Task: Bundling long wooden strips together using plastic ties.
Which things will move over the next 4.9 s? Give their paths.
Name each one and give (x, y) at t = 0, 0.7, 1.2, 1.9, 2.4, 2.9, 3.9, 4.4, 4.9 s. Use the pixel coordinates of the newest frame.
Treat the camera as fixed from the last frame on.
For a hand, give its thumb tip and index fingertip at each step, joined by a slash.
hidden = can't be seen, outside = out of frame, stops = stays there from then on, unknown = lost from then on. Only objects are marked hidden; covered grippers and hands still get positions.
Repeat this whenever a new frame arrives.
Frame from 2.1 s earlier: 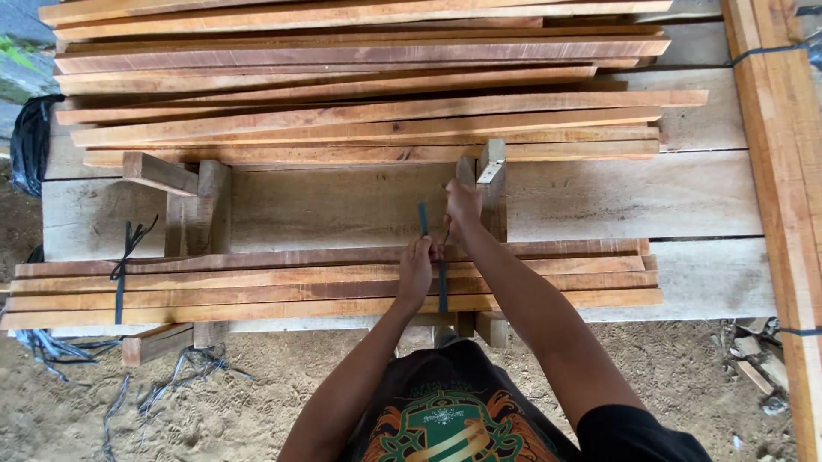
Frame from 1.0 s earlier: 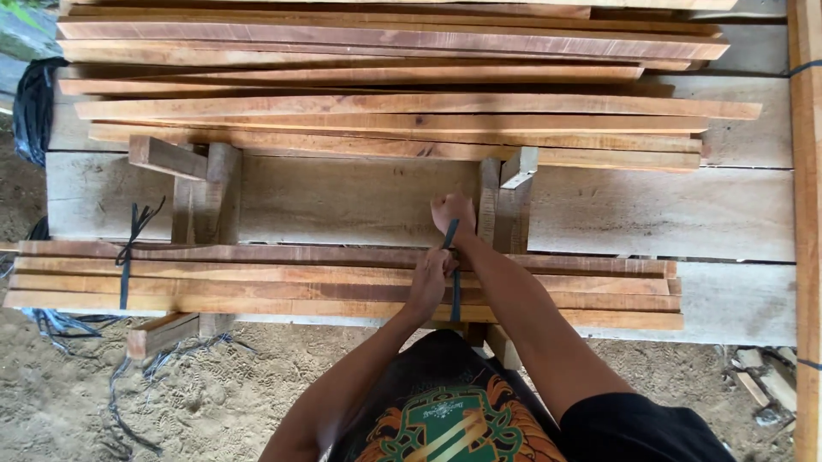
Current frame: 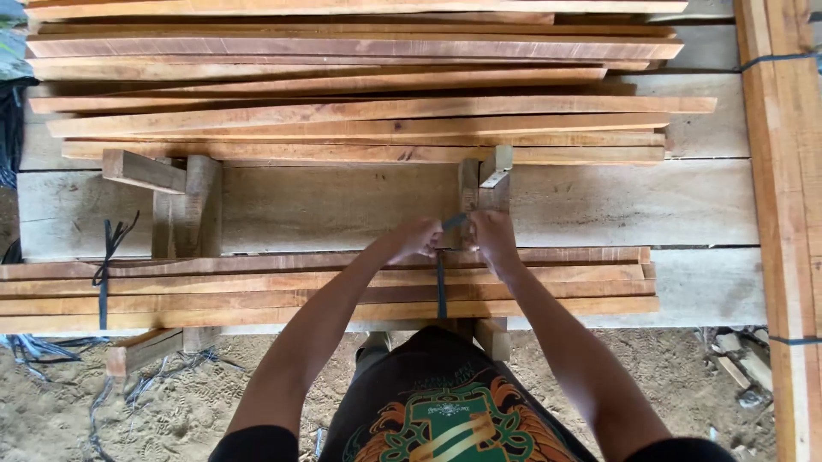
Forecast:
left hand: (440, 223)/(439, 237) (438, 232)/(430, 247) (435, 234)/(431, 238) (452, 255)/(450, 248) (453, 252)/(447, 248) (444, 265)/(445, 253) (441, 256)/(434, 253) (450, 256)/(440, 254) (439, 265)/(433, 275)
right hand: (473, 213)/(470, 230) (455, 277)/(441, 249) (468, 253)/(459, 242) (427, 215)/(433, 192) (454, 261)/(447, 244) (451, 263)/(443, 242) (447, 239)/(451, 245) (446, 225)/(467, 250) (428, 209)/(429, 204)

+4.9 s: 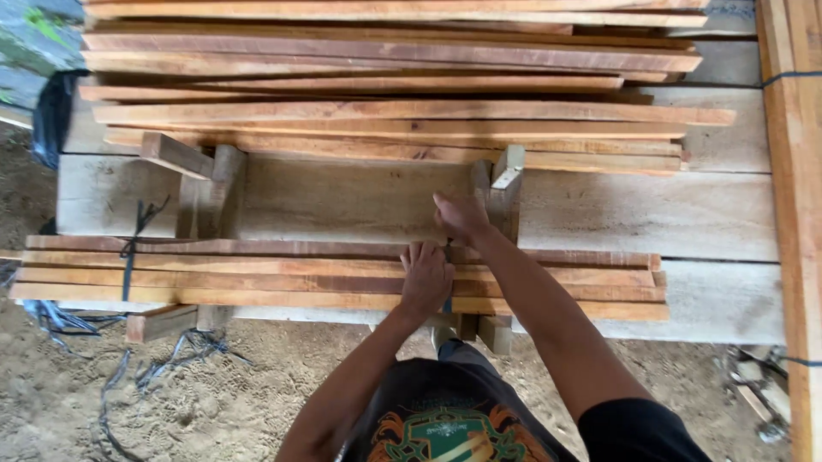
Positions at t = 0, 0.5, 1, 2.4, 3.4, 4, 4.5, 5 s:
bundle of long wooden strips: (340, 276) (319, 278) (310, 280) (339, 225) (347, 209) (345, 270) (338, 238) (339, 233)
black plastic tie: (450, 252) (439, 257) (433, 266) (477, 199) (488, 200) (471, 208) (458, 215) (457, 228)
left hand: (449, 260)/(442, 270) (414, 267)/(410, 268) (257, 275)/(259, 243) (266, 232)/(261, 202) (278, 219)/(268, 189) (265, 274)/(268, 241) (276, 234)/(274, 192) (269, 246)/(279, 215)
right hand: (440, 210)/(441, 206) (442, 207)/(439, 197) (374, 263)/(388, 240) (422, 237)/(428, 211) (424, 225)/(435, 195) (426, 287)/(434, 260) (414, 237)/(413, 204) (422, 259)/(404, 216)

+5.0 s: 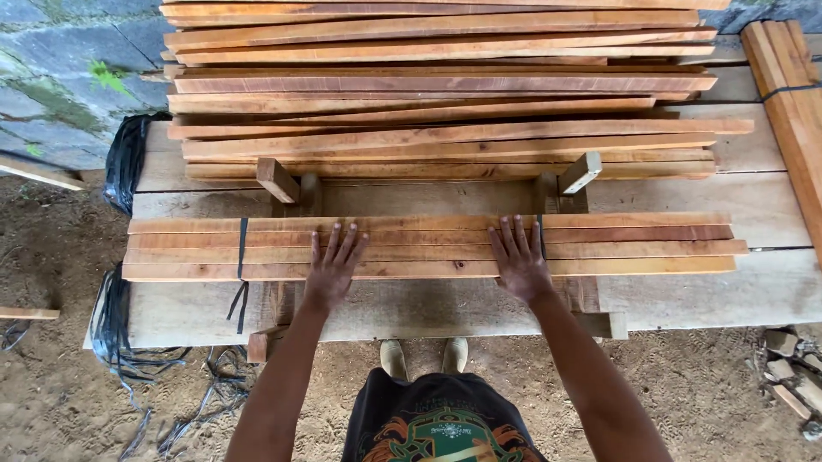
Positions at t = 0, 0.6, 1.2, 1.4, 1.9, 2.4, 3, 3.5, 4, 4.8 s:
bundle of long wooden strips: (430, 246) (429, 228) (436, 246) (437, 238) (436, 230) (436, 223) (435, 236) (440, 266) (436, 248) (430, 234)
black plastic tie: (541, 235) (538, 212) (622, 262) (613, 238) (611, 216) (599, 210) (602, 237) (601, 247) (549, 236) (541, 219)
left hand: (347, 266)/(367, 233) (345, 241)/(367, 213) (335, 263)/(367, 237) (341, 254)/(354, 225) (350, 247)/(345, 219) (354, 239)/(349, 211) (350, 254)/(345, 230) (356, 283)/(356, 238) (354, 261)/(357, 230) (369, 266)/(355, 218)
right hand: (498, 269)/(488, 227) (506, 254)/(486, 207) (525, 266)/(499, 237) (523, 255)/(508, 222) (516, 243)/(519, 215) (508, 233)/(513, 210) (507, 251)/(512, 224) (512, 275)/(519, 235) (493, 258)/(501, 221) (477, 240)/(490, 207)

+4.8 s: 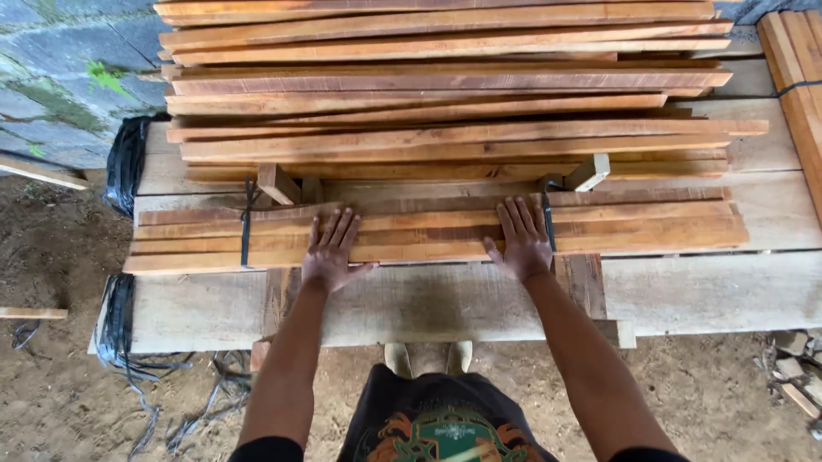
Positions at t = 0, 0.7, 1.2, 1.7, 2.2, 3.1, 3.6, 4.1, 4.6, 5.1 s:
bundle of long wooden strips: (437, 231) (441, 231) (454, 229) (486, 206) (643, 228) outside outside outside outside outside
black plastic tie: (548, 216) (554, 212) (572, 206) (718, 210) outside outside outside outside outside outside
left hand: (375, 262)/(361, 214) (425, 293)/(418, 295) (420, 241)/(421, 244) (453, 227)/(443, 207) (556, 228)/(535, 195) outside/(817, 224) outside outside outside/(814, 180) outside/(820, 169)
right hand: (483, 236)/(497, 203) (460, 199)/(474, 198) (446, 201)/(479, 216) (529, 206)/(562, 176) (701, 263)/(760, 229) outside outside outside outside outside

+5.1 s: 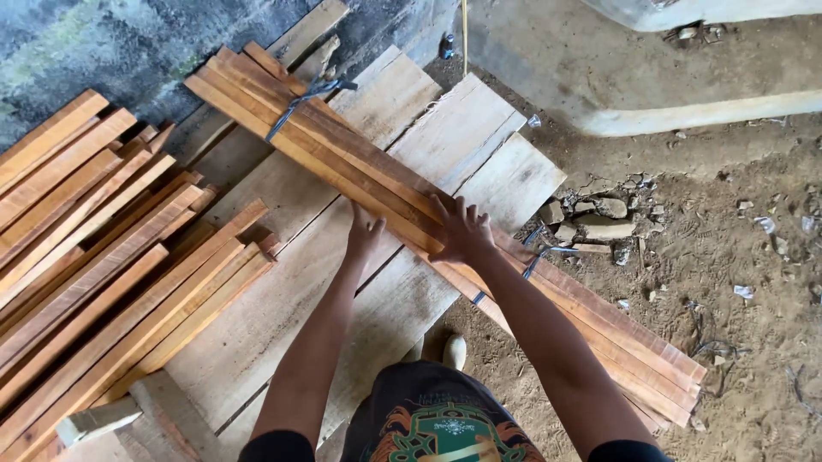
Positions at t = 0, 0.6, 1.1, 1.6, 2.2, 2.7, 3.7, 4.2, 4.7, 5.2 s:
bundle of long wooden strips: (414, 210) (413, 203) (412, 193) (405, 200) (414, 207) (235, 125) stops
black plastic tie: (532, 267) (528, 280) (526, 261) (522, 271) (523, 291) (521, 317) (521, 317) hidden hidden hidden
left hand: (386, 217)/(350, 195) (388, 210)/(361, 183) (399, 207)/(364, 177) (395, 217)/(378, 192) (399, 249)/(408, 229) (367, 317)/(358, 284) outside outside outside outside
right hand: (428, 263)/(434, 195) (420, 266)/(430, 201) (421, 253)/(424, 190) (418, 261)/(418, 199) (421, 269)/(424, 219) (380, 313)/(372, 268) outside outside outside/(53, 452) (78, 424)/(73, 382)

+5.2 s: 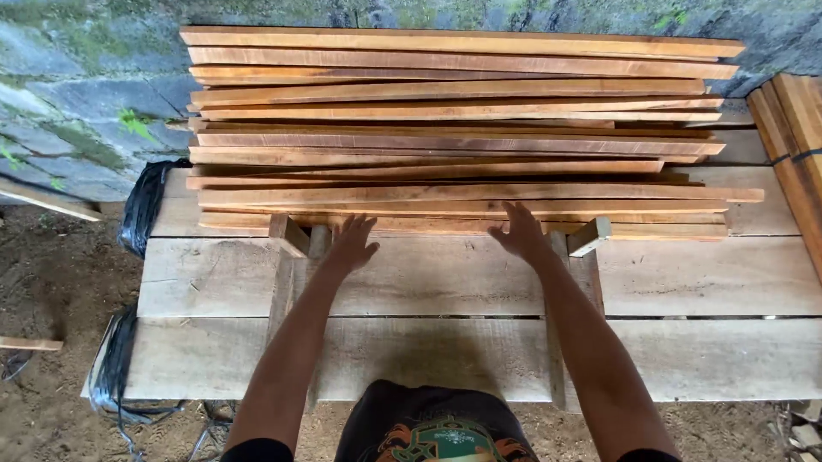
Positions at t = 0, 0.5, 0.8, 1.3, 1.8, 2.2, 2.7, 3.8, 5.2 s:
long reddish-brown wooden strip: (456, 142) (456, 142) (448, 147) (441, 158) (445, 193) (444, 262) (443, 261) (444, 264) (446, 272)
left hand: (378, 247)/(375, 220) (369, 172)/(369, 153) (370, 151)/(368, 122) (357, 157)/(351, 144) (361, 201)/(346, 180) (357, 266)/(345, 252) (365, 262)/(353, 247) (359, 269)/(356, 249) (364, 280)/(361, 275)
right hand: (489, 231)/(501, 202) (491, 172)/(499, 151) (499, 149)/(506, 125) (498, 159)/(510, 138) (510, 196)/(525, 177) (502, 265)/(513, 248) (491, 261)/(502, 248) (494, 274)/(504, 255) (505, 288)/(508, 278)

